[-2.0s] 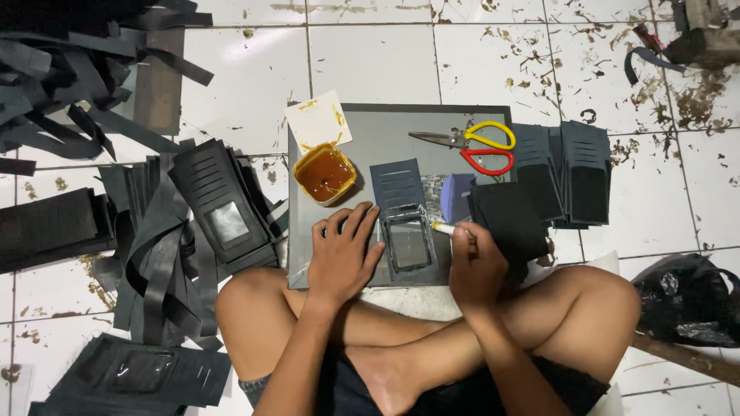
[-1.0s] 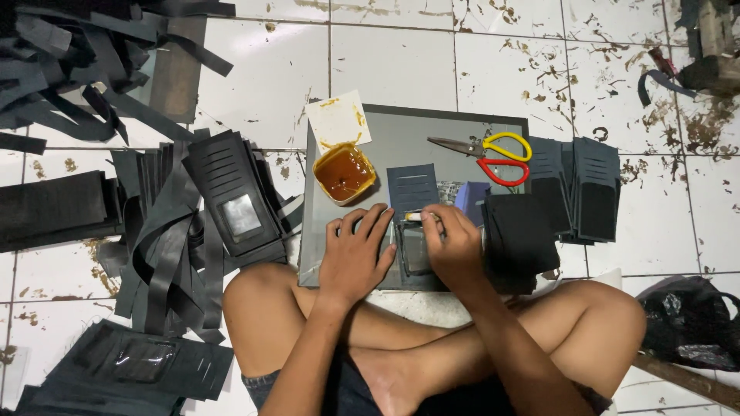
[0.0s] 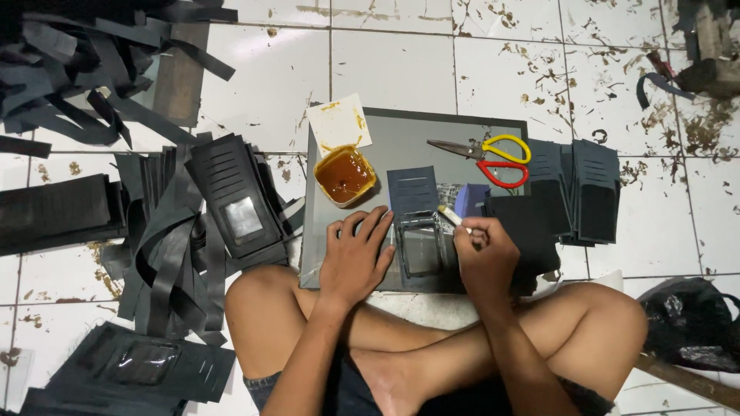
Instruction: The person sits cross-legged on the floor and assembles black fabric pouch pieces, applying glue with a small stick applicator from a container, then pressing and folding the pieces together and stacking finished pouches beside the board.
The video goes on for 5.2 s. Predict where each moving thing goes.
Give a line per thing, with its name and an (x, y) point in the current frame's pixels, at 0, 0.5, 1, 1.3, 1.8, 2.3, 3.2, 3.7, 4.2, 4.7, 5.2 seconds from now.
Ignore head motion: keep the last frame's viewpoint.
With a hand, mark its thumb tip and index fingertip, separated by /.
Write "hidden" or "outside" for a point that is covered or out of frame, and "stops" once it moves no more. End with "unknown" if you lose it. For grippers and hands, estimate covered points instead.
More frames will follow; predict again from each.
small white glue applicator stick: (456, 220) (464, 151) (464, 149) (463, 154) (451, 159) stops
black fabric rectangle: hidden hidden hidden hidden hidden (520, 238) (464, 308) (460, 319) (436, 317) (428, 315) (427, 307)
black fabric rectangle: (524, 233) (524, 233) (524, 233) (524, 233) (524, 233) (524, 238) (470, 306) (467, 314) (491, 288) (516, 241) (516, 241)
left hand: (392, 246)/(393, 214) (393, 249)/(392, 214) (393, 249)/(391, 214) (393, 249)/(391, 215) (384, 248)/(387, 223) (377, 255)/(375, 230) (461, 314)/(456, 320) (456, 322)/(453, 329) (418, 326)/(421, 324) (414, 329)/(418, 325) (425, 327)/(431, 311)
right hand: (461, 231)/(464, 227) (453, 162)/(460, 161) (453, 166)/(461, 165) (453, 168)/(467, 168) (511, 224)/(521, 227) (520, 261)/(523, 259) (474, 323)/(462, 316) (468, 325)/(456, 324) (514, 290)/(505, 281) (542, 267)/(559, 252) (445, 296)/(426, 288)

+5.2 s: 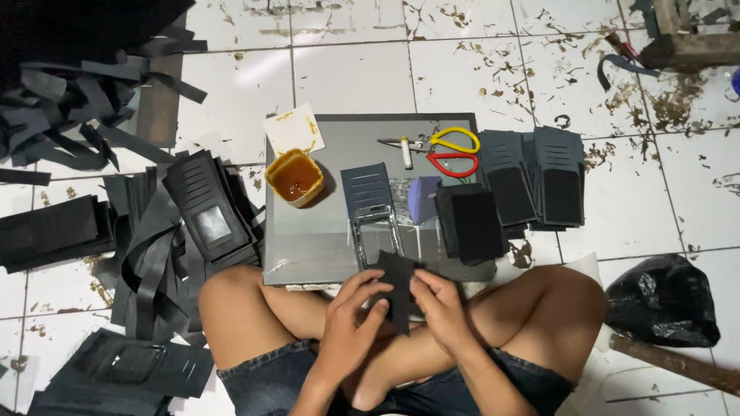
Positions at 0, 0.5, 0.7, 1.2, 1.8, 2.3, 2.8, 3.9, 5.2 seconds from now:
black fabric rectangle: (393, 291) (386, 276) (382, 255) (383, 237) (381, 234) (381, 235) (381, 236) (373, 241) (373, 241)
left hand: (385, 308)/(391, 293) (361, 273)/(364, 274) (364, 256)/(365, 260) (363, 236)/(358, 244) (361, 233)/(356, 241) (362, 231)/(356, 242) (362, 232)/(355, 242) (349, 232)/(363, 222) (365, 239)/(362, 215)
right hand: (415, 282)/(399, 276) (398, 267)/(401, 267) (399, 245)/(402, 240) (394, 223)/(400, 225) (396, 218)/(402, 223) (397, 217)/(405, 223) (395, 218)/(406, 224) (369, 264)/(360, 226) (378, 246)/(383, 212)

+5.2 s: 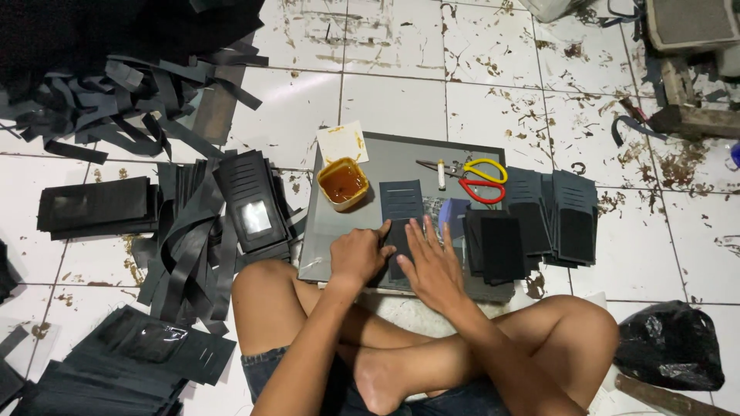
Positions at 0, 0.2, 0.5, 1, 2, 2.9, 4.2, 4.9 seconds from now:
left hand: (389, 249)/(387, 228) (390, 250)/(387, 228) (385, 242)/(384, 235) (377, 238)/(376, 241) (388, 250)/(388, 227) (404, 244)/(416, 209) (412, 227)/(419, 224) (404, 225)/(412, 228)
right hand: (401, 257)/(408, 227) (408, 254)/(415, 227) (400, 253)/(406, 225) (398, 303)/(384, 272) (404, 254)/(415, 223) (409, 257)/(413, 230) (411, 304)/(412, 268) (398, 310)/(401, 276)

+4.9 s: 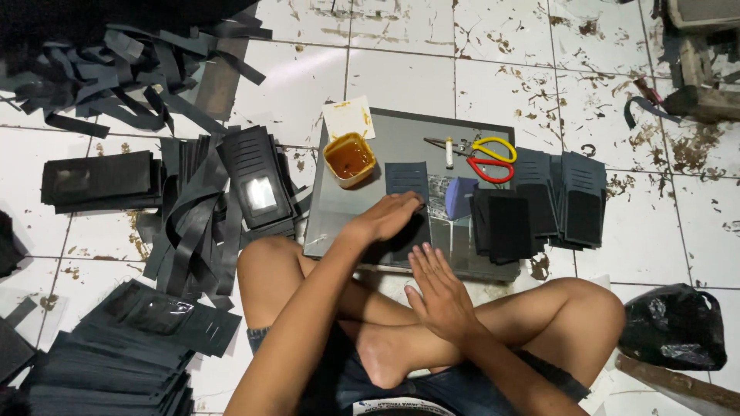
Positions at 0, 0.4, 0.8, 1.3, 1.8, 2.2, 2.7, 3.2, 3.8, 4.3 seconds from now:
dark pouch panel with card slots and window: (407, 213) (407, 213) (407, 213) (407, 213) (407, 213) (407, 213) (414, 220) (407, 229) (409, 229) (392, 279)
left hand: (414, 202)/(421, 205) (413, 201)/(420, 199) (378, 211)/(392, 197) (379, 229)/(387, 212) (371, 226)/(376, 204) (371, 227)/(377, 205) (369, 224)/(378, 206) (366, 265)/(372, 258) (393, 291)/(395, 269) (352, 261)/(388, 250)
right hand: (405, 287)/(410, 253) (391, 298)/(391, 260) (417, 275)/(414, 251) (418, 235)/(420, 226) (413, 232)/(416, 210) (400, 257)/(391, 230) (410, 315)/(405, 300) (444, 273)/(452, 272) (429, 273)/(430, 274) (386, 346)/(394, 320)

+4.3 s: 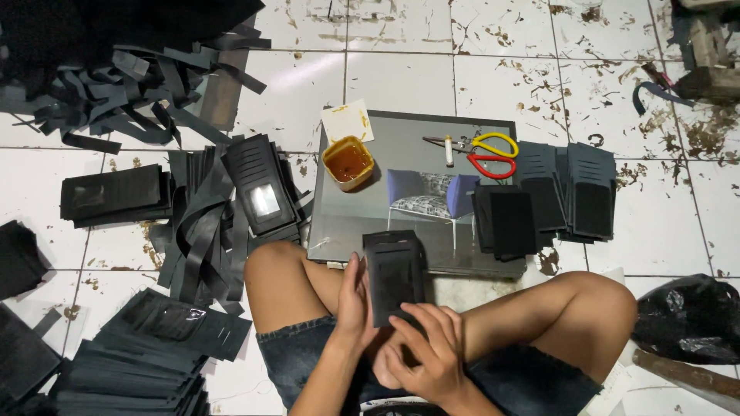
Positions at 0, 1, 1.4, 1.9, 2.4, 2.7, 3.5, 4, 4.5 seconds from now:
dark pouch panel with card slots and window: (394, 277) (423, 265) (402, 286) (402, 285) (400, 284) (399, 283) (403, 293) (394, 284) (382, 274)
black fabric rectangle: hidden hidden (413, 309) (413, 307) (411, 300) (410, 305) (413, 312) (406, 301) (398, 289)
left hand: (356, 260)/(392, 249) (399, 287)/(391, 252) (367, 275)/(405, 263) (378, 275)/(408, 267) (377, 276)/(407, 267) (376, 275)/(408, 265) (366, 271)/(411, 265) (348, 265)/(388, 253) (349, 262)/(386, 249)
right hand: (391, 343)/(397, 317) (428, 294)/(429, 277) (414, 309)/(411, 291) (413, 304)/(410, 275) (402, 311)/(395, 286) (415, 298)/(412, 271) (449, 290)/(457, 276) (483, 294)/(476, 310) (406, 329)/(414, 279)

